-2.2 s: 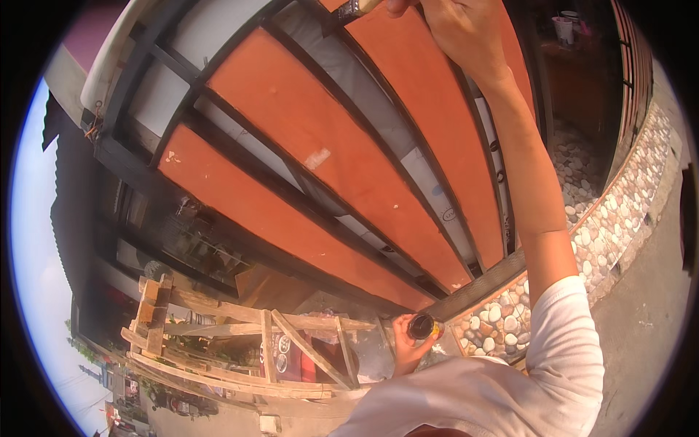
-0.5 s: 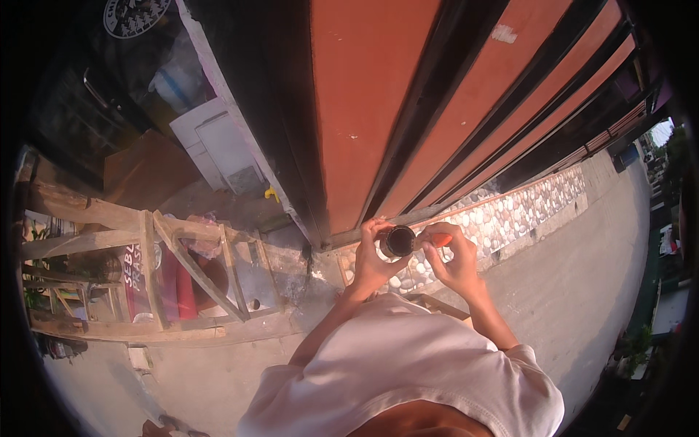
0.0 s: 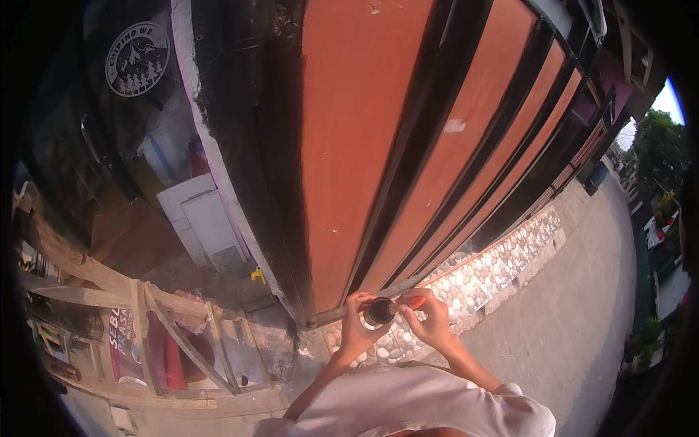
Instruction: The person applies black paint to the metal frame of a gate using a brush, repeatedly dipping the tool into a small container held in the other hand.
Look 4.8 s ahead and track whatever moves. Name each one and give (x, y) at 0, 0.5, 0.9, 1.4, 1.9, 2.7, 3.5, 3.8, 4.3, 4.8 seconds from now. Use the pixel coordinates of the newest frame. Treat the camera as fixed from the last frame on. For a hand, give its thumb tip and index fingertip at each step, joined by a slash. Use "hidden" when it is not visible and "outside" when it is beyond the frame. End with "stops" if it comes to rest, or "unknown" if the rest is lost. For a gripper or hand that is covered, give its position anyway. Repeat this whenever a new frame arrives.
paintbrush with orange handle: (404, 304) (397, 306) (375, 312) (381, 313) (398, 309) (425, 321) (475, 291) (495, 286) (493, 287) (461, 316)
small can of black paint: (380, 311) (371, 310) (360, 316) (378, 318) (393, 312) (416, 309) (465, 284) (487, 278) (484, 281) (451, 311)
small wooden stool: (434, 375) (434, 375) (434, 375) (449, 381) (444, 367) (441, 393) (461, 367) (478, 368) (486, 366) (486, 371)
left hand: (392, 322)/(366, 294) (385, 322)/(358, 294) (375, 325)/(345, 300) (390, 327)/(363, 302) (405, 322)/(378, 297) (421, 329)/(411, 288) (472, 298)/(457, 267) (493, 293)/(480, 261) (491, 293)/(475, 266) (460, 319)/(440, 297)
right hand: (400, 306)/(408, 293) (397, 312)/(403, 291) (457, 361)/(469, 351) (473, 389)/(481, 387) (451, 355)/(456, 356) (459, 400)/(455, 413) (467, 383)/(465, 396) (465, 374)/(463, 387) (461, 367)/(460, 378) (463, 367)/(463, 377)

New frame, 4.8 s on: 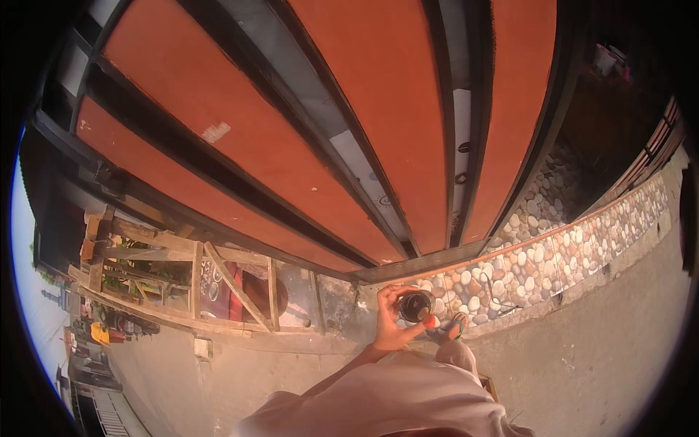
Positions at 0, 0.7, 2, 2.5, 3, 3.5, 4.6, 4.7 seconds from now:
paintbrush with orange handle: (426, 318) (345, 340) (328, 343) (339, 337) (363, 338) (387, 351) (409, 333) (408, 335)
small can of black paint: (415, 307) (337, 338) (322, 333) (329, 335) (362, 344) (398, 354) (406, 341) (403, 343)
small wooden stool: (488, 388) hidden (394, 349) (394, 349) hidden hidden hidden hidden
left hand: (428, 321)/(401, 287) (351, 348)/(320, 322) (338, 339)/(305, 322) (344, 337)/(311, 329) (376, 347)/(342, 338) (408, 360)/(372, 345) (422, 345)/(383, 333) (419, 349)/(379, 337)
right hand: (492, 367)/(490, 377) (480, 355)/(479, 365) (492, 362)/(494, 373) (521, 365)/(521, 376) (512, 356)/(512, 369) (493, 361)/(488, 371) (496, 356)/(493, 364) (496, 356)/(495, 363)

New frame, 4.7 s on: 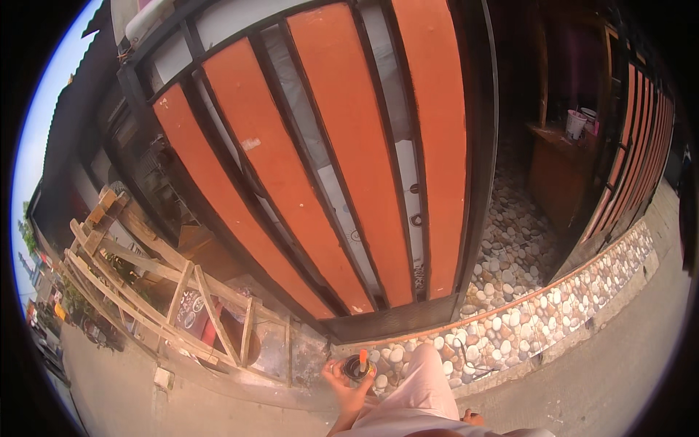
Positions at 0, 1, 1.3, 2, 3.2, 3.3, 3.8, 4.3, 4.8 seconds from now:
paintbrush with orange handle: (363, 361) (370, 361) (364, 363) (379, 352) (365, 349) (370, 345) (372, 338) (363, 319) (363, 307)
small can of black paint: (357, 368) (359, 370) (354, 373) (368, 360) (360, 354) (359, 351) (359, 338) stops
left hand: (373, 375)/(334, 360) (374, 378)/(338, 364) (371, 379)/(336, 365) (382, 368)/(348, 350) (377, 360)/(339, 341) (375, 358)/(337, 339) (371, 345)/(335, 326) (375, 342)/(338, 322) (374, 340)/(337, 321)
right hand: (466, 411)/(465, 419) (469, 406)/(474, 411) (466, 369)/(471, 376) (381, 371)/(383, 343) (372, 352)/(368, 345) (378, 348)/(373, 341) (381, 344)/(380, 339) (368, 321)/(371, 316) (362, 302)/(370, 298)

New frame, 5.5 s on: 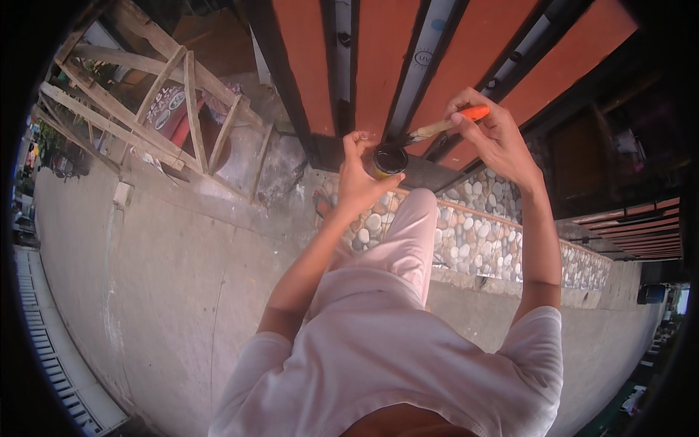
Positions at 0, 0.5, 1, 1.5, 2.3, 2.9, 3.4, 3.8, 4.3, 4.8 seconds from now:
paintbrush with orange handle: (441, 127) (440, 140) (435, 123) (433, 143) (451, 126) (452, 141) (506, 38) outside outside outside
small can of black paint: (388, 161) (380, 157) (388, 162) (374, 158) (387, 160) (381, 156) (326, 172) (308, 190) (312, 192) (316, 191)
left hand: (401, 175)/(366, 133) (395, 172)/(359, 133) (400, 179)/(366, 134) (386, 170)/(357, 131) (398, 180)/(369, 135) (395, 170)/(364, 130) (337, 183)/(303, 152) (324, 199)/(283, 171) (328, 202)/(289, 171) (330, 203)/(292, 171)
right hand: (452, 120)/(450, 115) (455, 141)/(455, 132) (440, 106)/(436, 110) (443, 150)/(436, 142) (461, 108)/(451, 119) (467, 133)/(456, 137) (524, 48)/(510, 38) outside outside outside

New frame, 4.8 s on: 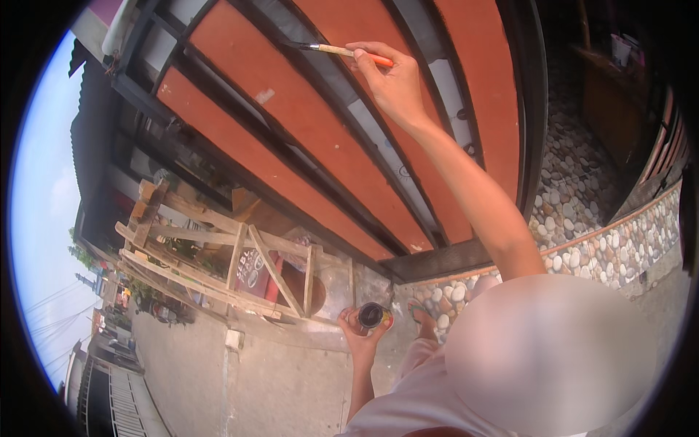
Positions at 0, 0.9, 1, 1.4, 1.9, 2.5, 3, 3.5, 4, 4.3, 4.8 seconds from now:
paintbrush with orange handle: (339, 51) (362, 94) (356, 79) (355, 86) (357, 87) (372, 118) (364, 105) (396, 160) (383, 118) (406, 173) (394, 151)
right hand: (357, 52)/(351, 48) (375, 93)/(371, 89) (368, 84)/(365, 79) (367, 87)/(365, 82) (364, 86)/(364, 84) (379, 122)/(380, 117) (369, 102)/(371, 105) (397, 154)/(405, 160) (391, 114)/(391, 112) (405, 163)/(415, 172) (401, 150)/(405, 152)

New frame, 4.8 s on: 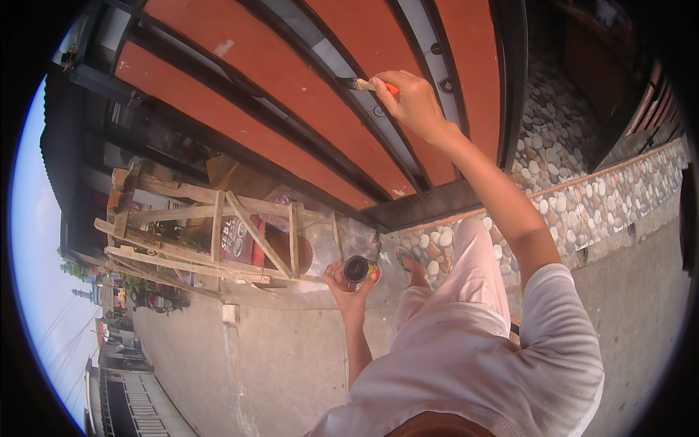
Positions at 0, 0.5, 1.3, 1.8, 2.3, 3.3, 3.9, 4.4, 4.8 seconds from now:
paintbrush with orange handle: (367, 85) (368, 89) (357, 41) (344, 38) outside outside outside outside outside
right hand: (375, 84)/(379, 86) (375, 82)/(378, 88) (373, 25)/(366, 35) (348, 18)/(350, 29) outside outside outside outside outside

